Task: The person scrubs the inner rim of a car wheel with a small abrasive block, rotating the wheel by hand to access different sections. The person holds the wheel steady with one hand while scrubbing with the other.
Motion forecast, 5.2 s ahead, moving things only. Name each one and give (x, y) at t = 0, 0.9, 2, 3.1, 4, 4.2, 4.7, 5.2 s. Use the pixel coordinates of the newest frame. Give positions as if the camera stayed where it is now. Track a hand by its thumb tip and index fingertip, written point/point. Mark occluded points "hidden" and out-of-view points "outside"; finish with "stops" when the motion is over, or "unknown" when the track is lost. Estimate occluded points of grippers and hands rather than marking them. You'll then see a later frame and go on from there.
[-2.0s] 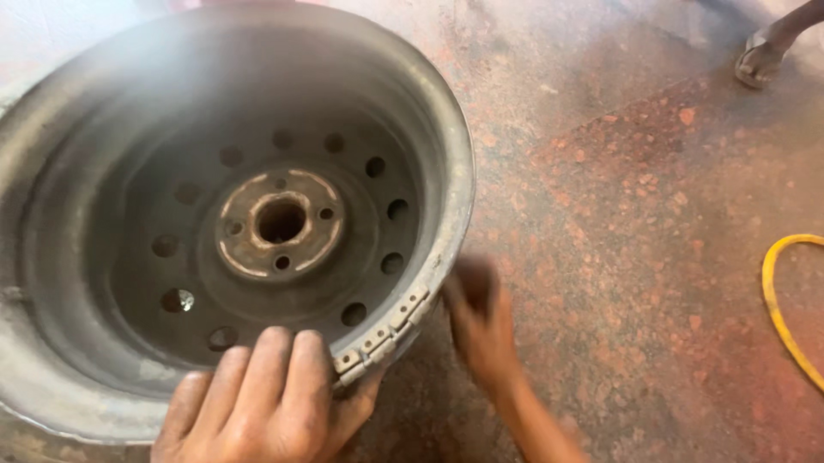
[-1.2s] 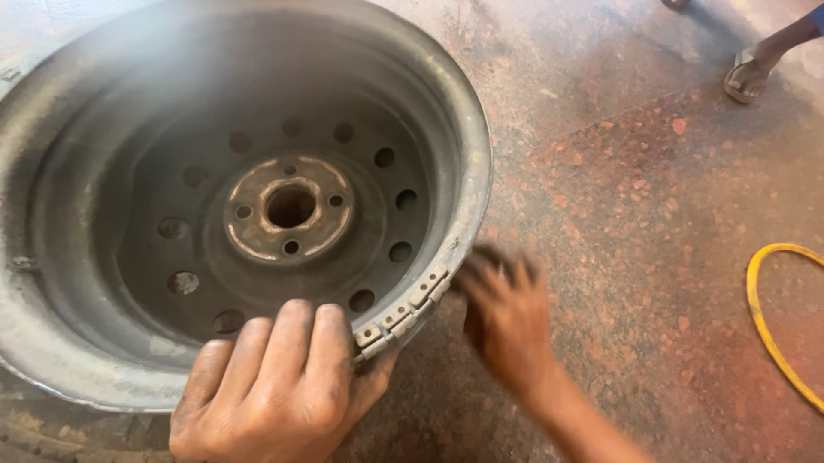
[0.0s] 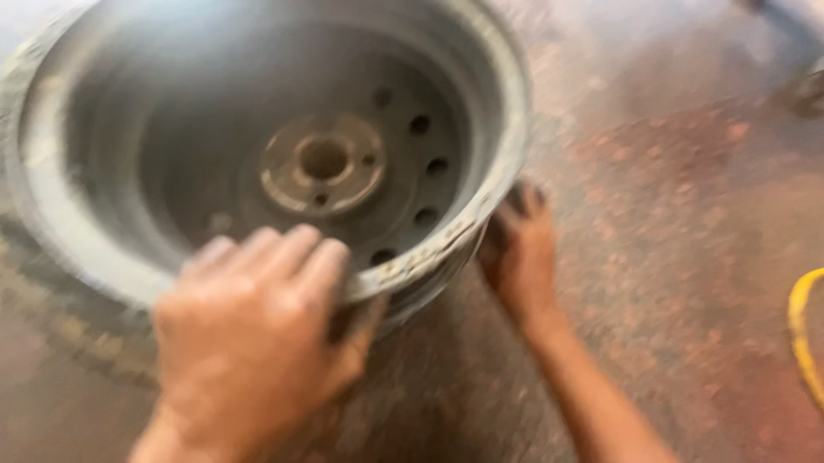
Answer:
grey steel wheel rim: (281, 157) (289, 179) (293, 159) (297, 163) (304, 149) (319, 154) (321, 158) (316, 166)
small dark abrasive block: (507, 210) (496, 264) (510, 215) (513, 202) (501, 231) (513, 215) (510, 166) (495, 267)
left hand: (370, 291)/(319, 281) (400, 307)/(331, 292) (436, 295)/(360, 239) (435, 308)/(357, 260) (428, 268)/(365, 287) (429, 268)/(367, 287) (422, 284)/(362, 292) (443, 283)/(372, 287)
right hand: (479, 227)/(472, 197) (479, 282)/(469, 239) (483, 206)/(506, 193) (481, 207)/(484, 195) (476, 227)/(475, 222) (483, 211)/(491, 195) (470, 174)/(483, 140) (471, 228)/(477, 220)

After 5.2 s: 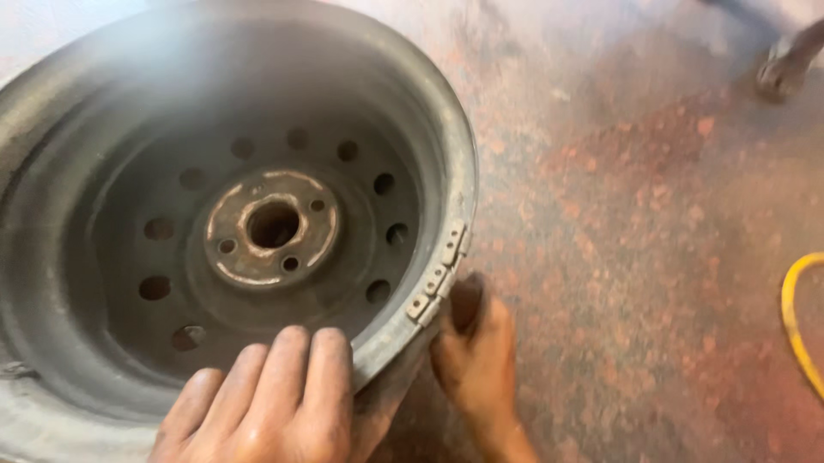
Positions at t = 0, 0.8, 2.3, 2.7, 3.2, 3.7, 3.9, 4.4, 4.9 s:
grey steel wheel rim: (236, 226) (231, 220) (240, 223) (238, 210) (242, 219) (227, 225) (219, 229) (232, 220) (214, 239)
small dark abrasive block: (465, 301) (472, 230) (462, 253) (481, 199) (474, 280) (466, 246) (457, 289) (485, 201) (435, 364)
left hand: (397, 347)/(312, 364) (394, 324)/(305, 350) (363, 366)/(298, 376) (232, 405)/(165, 365) (301, 396)/(236, 364) (308, 416)/(256, 355) (348, 391)/(304, 290) (333, 396)/(277, 302) (343, 397)/(284, 279)
right hand: (435, 261)/(443, 249) (436, 227)/(447, 225) (438, 251)/(442, 253) (445, 204)/(449, 191) (440, 265)/(453, 262) (436, 243)/(452, 237) (430, 272)/(439, 266) (430, 208)/(441, 187) (418, 274)/(458, 260)

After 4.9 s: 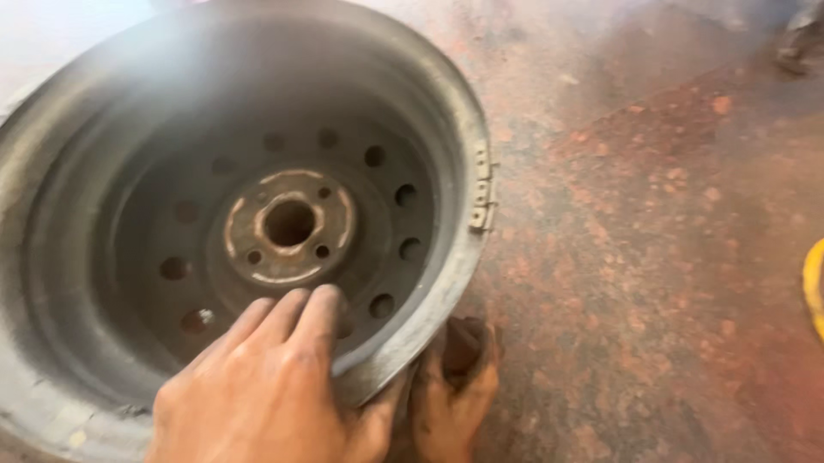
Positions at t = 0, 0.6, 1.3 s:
grey steel wheel rim: (250, 225) (267, 213) (268, 218)
small dark abrasive block: (461, 347) (503, 205) hidden
left hand: (376, 376)/(316, 263) (371, 379)/(313, 291) (312, 359)/(303, 310)
right hand: (442, 259)/(481, 246) (458, 202)/(466, 196) (454, 161)/(444, 152)

